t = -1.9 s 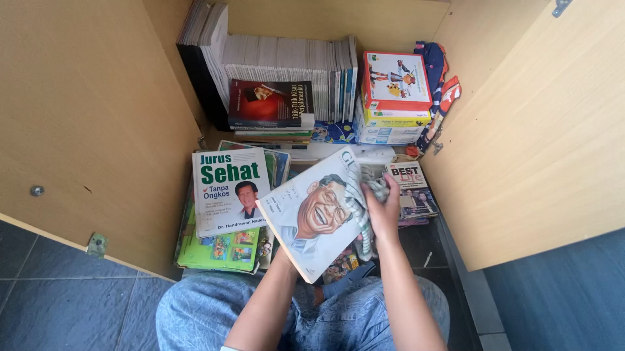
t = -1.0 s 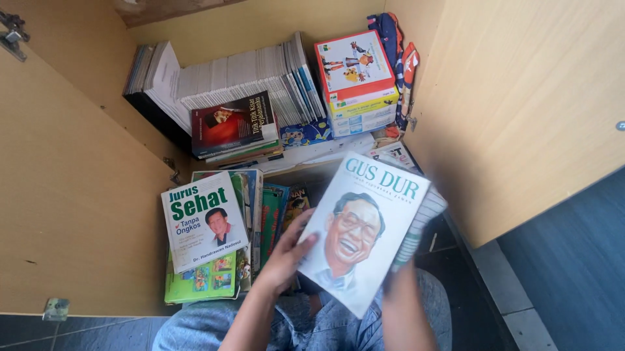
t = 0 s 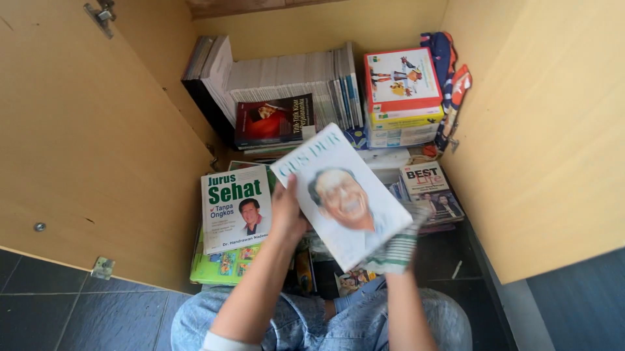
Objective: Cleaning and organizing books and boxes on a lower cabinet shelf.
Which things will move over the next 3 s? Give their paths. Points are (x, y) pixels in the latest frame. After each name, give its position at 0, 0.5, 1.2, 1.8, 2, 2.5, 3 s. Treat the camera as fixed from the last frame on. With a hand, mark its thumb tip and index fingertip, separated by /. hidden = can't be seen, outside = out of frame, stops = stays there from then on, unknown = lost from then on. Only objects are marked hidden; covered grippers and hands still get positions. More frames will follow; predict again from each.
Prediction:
white Gus Dur book: (341, 196) (264, 123) (263, 116) stops
green and white checked cloth: (398, 246) (386, 234) (319, 267) (380, 226) (318, 259) (321, 257) (320, 248)
Best Life book: (432, 193) (432, 193) (432, 193) (432, 193) (432, 193) (419, 196) (419, 193)
left hand: (294, 174)/(303, 172) (245, 139)/(260, 142) (296, 168)/(278, 175) (319, 250)/(330, 253) (313, 244)/(327, 248) (321, 247)/(323, 251) (321, 242)/(316, 242)
right hand: (374, 233)/(371, 224) (410, 211)/(386, 206) (322, 260)/(322, 235) (412, 215)/(389, 209) (381, 210)/(396, 201) (424, 206)/(416, 204) (426, 212)/(435, 223)

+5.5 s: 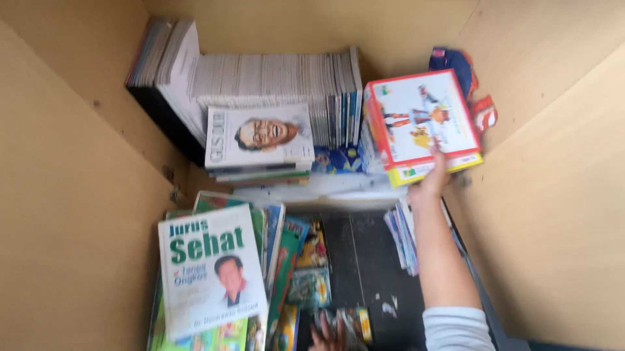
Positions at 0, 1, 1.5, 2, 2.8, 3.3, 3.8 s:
green and white checked cloth: hidden (340, 349) (350, 344) (341, 332) (341, 331) (338, 327) (343, 327)
red and yellow game boxes: (422, 123) (355, 261) (361, 264) stops
puzzle box with pink cartoon room picture: (370, 137) (370, 137) (370, 137) (413, 114) (409, 109) (407, 122) (413, 112)
puzzle box with teal picture: (414, 174) (414, 174) (414, 174) (414, 160) (411, 156) (407, 167) (415, 162)
right hand: (432, 149)/(431, 142) (365, 291)/(385, 297) (417, 194)/(425, 192) (417, 134)/(408, 138) (418, 135)/(412, 134) (411, 145)/(407, 148) (423, 140)/(415, 138)

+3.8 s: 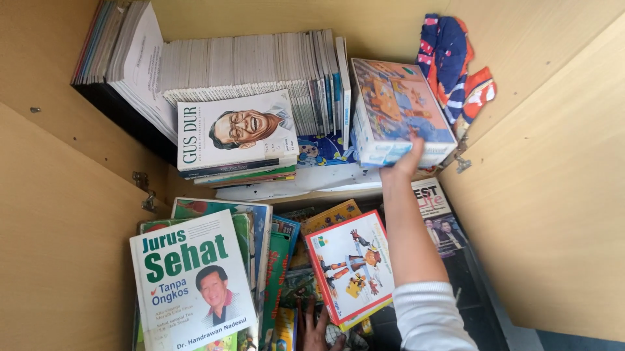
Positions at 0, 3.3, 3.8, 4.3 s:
puzzle box with pink cartoon room picture: (400, 104) (357, 275) stops
navy and orange patterned fabric: (452, 73) (399, 114) (399, 110) (503, 128)
right hand: (413, 134)/(404, 131) (398, 152)/(409, 123) (413, 136)/(409, 114) (476, 202)/(506, 177)

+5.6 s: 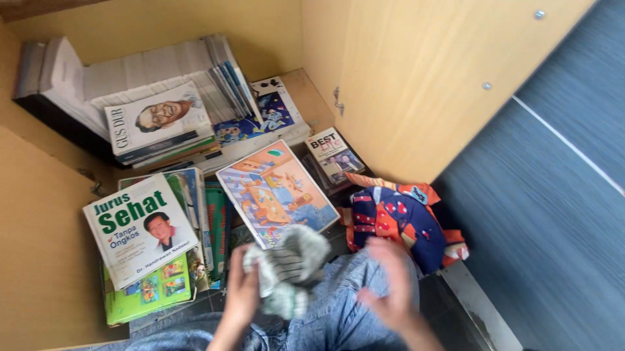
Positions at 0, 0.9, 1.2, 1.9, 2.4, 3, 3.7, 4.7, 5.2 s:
green and white checked cloth: (288, 268) (315, 102) (269, 89) (270, 74) (323, 118) (223, 110) (275, 90) (298, 62) (325, 113)
left hand: (256, 262)/(256, 248) (251, 143)/(245, 135) (249, 147)/(237, 127) (261, 121)/(252, 102) (264, 124)/(255, 104) (259, 135)/(258, 131) (261, 120)/(265, 110) (266, 122)/(264, 102) (268, 122)/(266, 102)
right hand: (363, 283)/(379, 248) (304, 112)/(307, 109) (271, 107)/(270, 86) (274, 87)/(272, 82) (318, 130)/(322, 130) (245, 112)/(230, 106) (274, 101)/(273, 99) (287, 79)/(292, 71) (325, 127)/(327, 133)

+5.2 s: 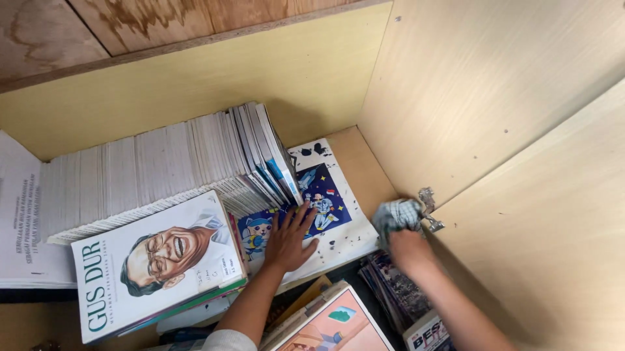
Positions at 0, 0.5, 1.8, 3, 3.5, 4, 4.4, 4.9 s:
green and white checked cloth: (397, 218) (324, 206) (292, 238) (327, 228) (350, 213) (312, 184) (328, 134) (389, 191)
left hand: (317, 240)/(314, 208) (305, 243)/(295, 223) (302, 250)/(276, 228) outside (293, 299)/(291, 286) (310, 265)/(305, 238) (314, 259)/(306, 229) (311, 274)/(278, 244)
right hand: (400, 244)/(401, 250) (332, 246)/(332, 220) (315, 249)/(293, 231) (354, 253)/(337, 236) (369, 212)/(381, 195) (318, 215)/(313, 197) (321, 167)/(325, 152) (377, 218)/(379, 215)

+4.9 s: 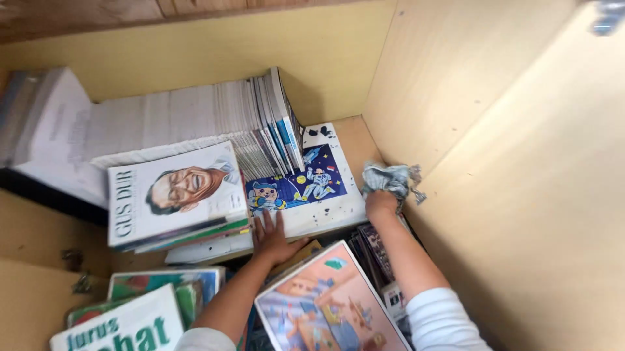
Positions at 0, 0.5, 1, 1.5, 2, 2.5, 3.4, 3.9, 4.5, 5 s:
green and white checked cloth: (386, 180) (465, 330) outside outside (328, 293) outside (390, 314) outside hidden hidden
puzzle box with pink cartoon room picture: (330, 307) (339, 343) (326, 338) outside outside outside outside (349, 345) (370, 186) (356, 145)
left hand: (307, 242)/(280, 214) outside outside outside outside outside outside outside (354, 350)/(336, 307) (356, 341)/(339, 301)
right hand: (372, 203)/(375, 202) (480, 316)/(482, 320) outside outside (294, 330)/(294, 299) outside (479, 350)/(449, 337) outside (380, 231)/(381, 221) (365, 186)/(369, 178)

